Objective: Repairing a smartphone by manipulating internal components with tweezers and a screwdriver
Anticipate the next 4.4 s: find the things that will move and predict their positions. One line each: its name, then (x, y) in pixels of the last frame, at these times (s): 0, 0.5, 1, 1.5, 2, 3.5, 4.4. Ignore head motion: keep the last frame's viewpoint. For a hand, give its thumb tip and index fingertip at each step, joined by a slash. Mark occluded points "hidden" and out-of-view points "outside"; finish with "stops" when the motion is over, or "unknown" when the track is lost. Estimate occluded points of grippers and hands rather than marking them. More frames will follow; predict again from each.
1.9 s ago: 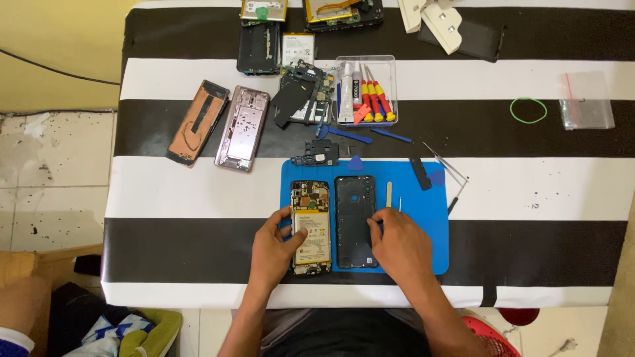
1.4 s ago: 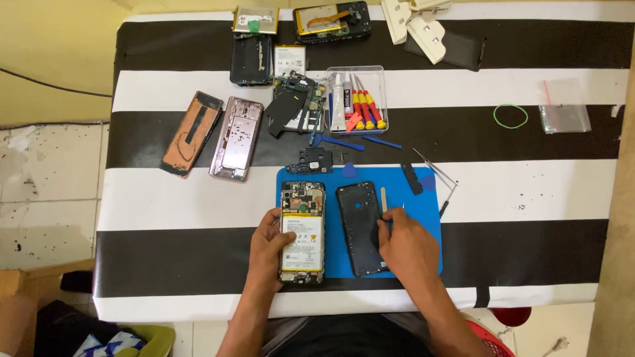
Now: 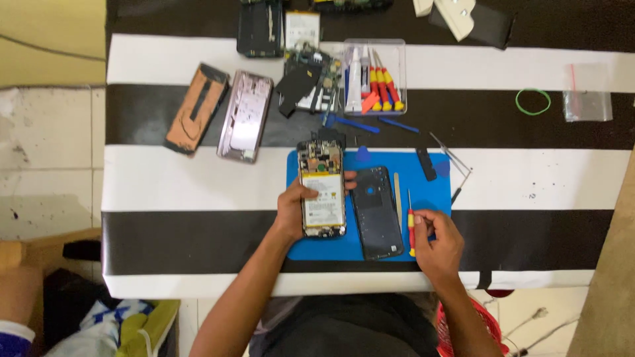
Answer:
red and yellow screwdriver: (411, 228) (429, 221) (431, 234) (422, 231) (418, 227) (418, 225) (411, 226)
small green fingerprint sensor with flex cable: (321, 168) (329, 168) (330, 168) (329, 167) (329, 166) (335, 170) (333, 169)
left hand: (326, 189)/(337, 161) (331, 187)/(337, 158) (327, 182)/(342, 162) (335, 178)/(339, 158) (314, 167)/(340, 157) (334, 186)/(348, 163) (328, 189)/(348, 163)
right hand: (419, 216)/(416, 215) (406, 221)/(415, 208) (392, 241)/(412, 214) (400, 233)/(410, 214) (403, 231)/(411, 215) stops

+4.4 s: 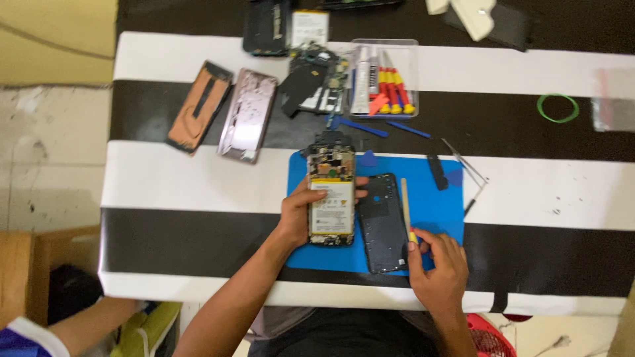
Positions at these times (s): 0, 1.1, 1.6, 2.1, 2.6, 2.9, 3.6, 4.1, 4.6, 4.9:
opened smartphone with exposed battery: (331, 195) (332, 193) (332, 193) (332, 190) (339, 201) (342, 186) (341, 182) stops
red and yellow screwdriver: (413, 238) (408, 243) (452, 222) (457, 214) (455, 217) (444, 205) (416, 179) (420, 187) stops
small green fingerprint sensor with flex cable: (333, 173) (332, 171) (332, 171) (332, 170) (343, 186) (347, 171) (345, 167) (344, 168) hidden hidden
left hand: (326, 193)/(350, 167) (339, 189)/(345, 165) (338, 187)/(343, 164) (337, 180)/(344, 162) (349, 196)/(349, 171) (353, 175)/(361, 162) (353, 173)/(359, 163) (351, 172)/(358, 155) (354, 165)/(355, 166) (351, 164)/(356, 162)
right hand: (412, 243)/(413, 230) (419, 261)/(453, 225) (481, 220)/(483, 212) (494, 220)/(502, 205) (489, 218)/(493, 202) (452, 198)/(445, 181) (401, 218)/(408, 194) (406, 219)/(415, 210) (412, 218)/(420, 215) (410, 220)/(415, 218)

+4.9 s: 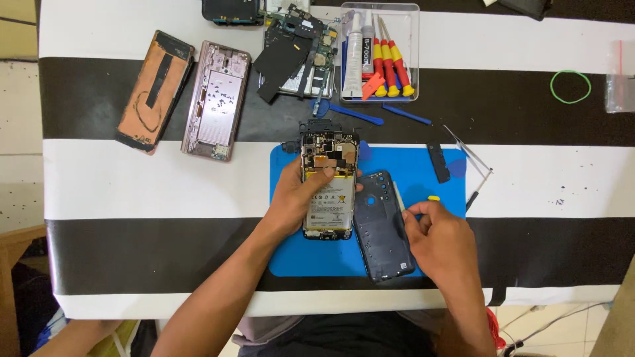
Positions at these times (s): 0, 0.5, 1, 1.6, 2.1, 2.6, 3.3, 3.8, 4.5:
flat silver tweezers: (400, 201) (418, 200) (369, 184) (420, 185) (447, 172) (417, 170) (398, 161) stops
thin pointed metal tweezers: (468, 151) (468, 151) (468, 151) (468, 151) (468, 151) (468, 151) (480, 142) (469, 146) (464, 141)
small green fingerprint sensor with flex cable: hidden hidden hidden (397, 182) (369, 204) stops
left hand: (343, 167)/(348, 162) (334, 178)/(344, 154) (344, 182)/(343, 160) (348, 178)/(353, 162) (346, 174)/(351, 160) (347, 173)/(353, 157) (347, 171)/(352, 158) (310, 150)/(346, 149) (284, 156)/(342, 144)
right hand: (406, 216)/(412, 213) (428, 216)/(426, 212) (359, 197)/(364, 192) (402, 191)/(407, 193) (431, 178)/(430, 176) (403, 176)/(417, 171) (482, 152)/(487, 147) (480, 159)/(480, 143) (479, 144)/(480, 147)

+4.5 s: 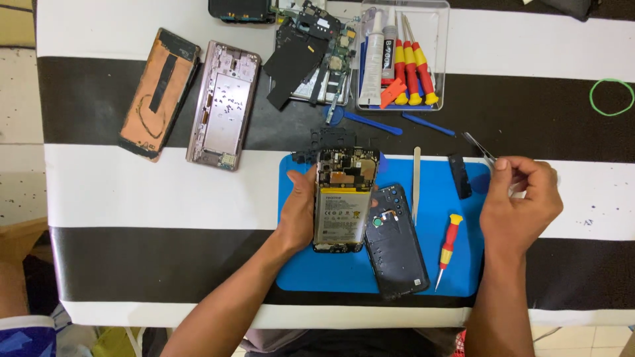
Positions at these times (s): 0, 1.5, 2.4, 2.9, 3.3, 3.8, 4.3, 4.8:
opened smartphone with exposed battery: (344, 199) (350, 206) (346, 200) (353, 205) (333, 188) (298, 176) (311, 183) (326, 189)
black phone back cover: (395, 241) (395, 241) (395, 241) (395, 241) (395, 241) (387, 244) (378, 239) (382, 249)
small green fingerprint sensor with flex cable: (380, 220) (380, 220) (380, 220) (380, 220) (380, 220) (380, 216) (372, 206) (372, 203)
flat black plastic strip: (459, 177) (459, 177) (466, 166) (473, 168) stops
left hand: (294, 173)/(356, 158) (303, 184)/(345, 160) (321, 174)/(346, 146) (316, 173)/(349, 152) (295, 157)/(331, 154) (255, 148)/(301, 133) (294, 161)/(315, 144) (306, 162)/(329, 145)
right hand: (505, 160)/(506, 163) (384, 235)/(389, 191) (417, 181)/(435, 171) (410, 182)/(423, 174) (416, 181)/(423, 172) (397, 186)/(404, 189) (394, 174)/(394, 178) (416, 173)/(424, 169)

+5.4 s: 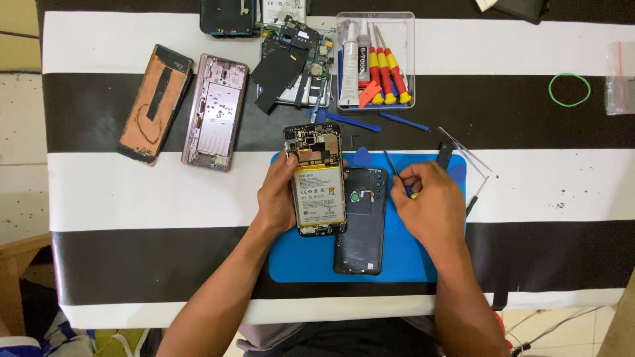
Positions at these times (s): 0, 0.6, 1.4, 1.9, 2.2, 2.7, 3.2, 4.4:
opened smartphone with exposed battery: (316, 180) (320, 182) (319, 181) (319, 182) (320, 181) (316, 186) (348, 213) (351, 218)
flat silver tweezers: (395, 171) (410, 183) (409, 174) (407, 174) (404, 172) (414, 172) (443, 175) (420, 181)
small green fingerprint sensor with flex cable: (357, 196) (357, 196) (357, 196) (357, 196) (357, 196) (364, 190) (379, 181) (374, 188)
left hand: (298, 156)/(318, 136) (299, 158)/(318, 134) (302, 155)/(313, 132) (301, 155)/(311, 130) (299, 158)/(309, 134) (308, 167)/(321, 139) (353, 206)/(354, 177) (357, 192)/(359, 203)
right hand: (397, 177)/(404, 176) (409, 170)/(408, 174) (395, 174)/(397, 173) (397, 173)/(399, 169) (393, 174)/(396, 170) (407, 170)/(408, 164) (438, 172)/(444, 168) (409, 179)/(415, 177)

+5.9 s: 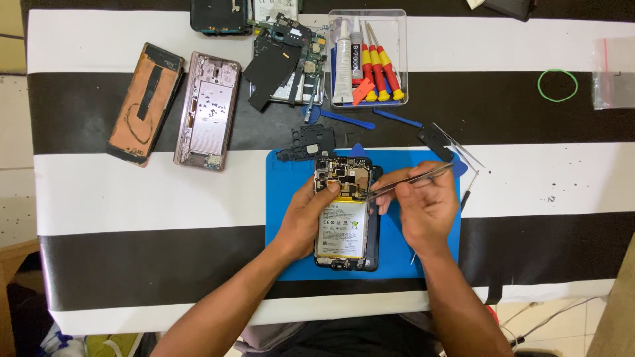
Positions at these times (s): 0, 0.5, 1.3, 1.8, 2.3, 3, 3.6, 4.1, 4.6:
opened smartphone with exposed battery: (343, 213) (343, 213) (340, 211) (334, 205) (330, 202) (335, 205) stops
flat silver tweezers: (412, 180) (412, 183) (409, 185) (429, 174) (412, 184) (400, 191) stops
left hand: (337, 185)/(345, 180) (340, 184)/(350, 177) (334, 179)/(343, 168) (327, 174)/(331, 163) (323, 166)/(334, 160) (327, 175)/(336, 171) (328, 174)/(338, 174) (324, 173)/(337, 175) (333, 170)/(345, 178)
right hand: (403, 185)/(415, 173) (393, 185)/(414, 179) (393, 187)/(414, 182) (419, 171)/(439, 172) (402, 178)/(403, 177) (387, 189)/(387, 184) (390, 189)/(391, 184) stops

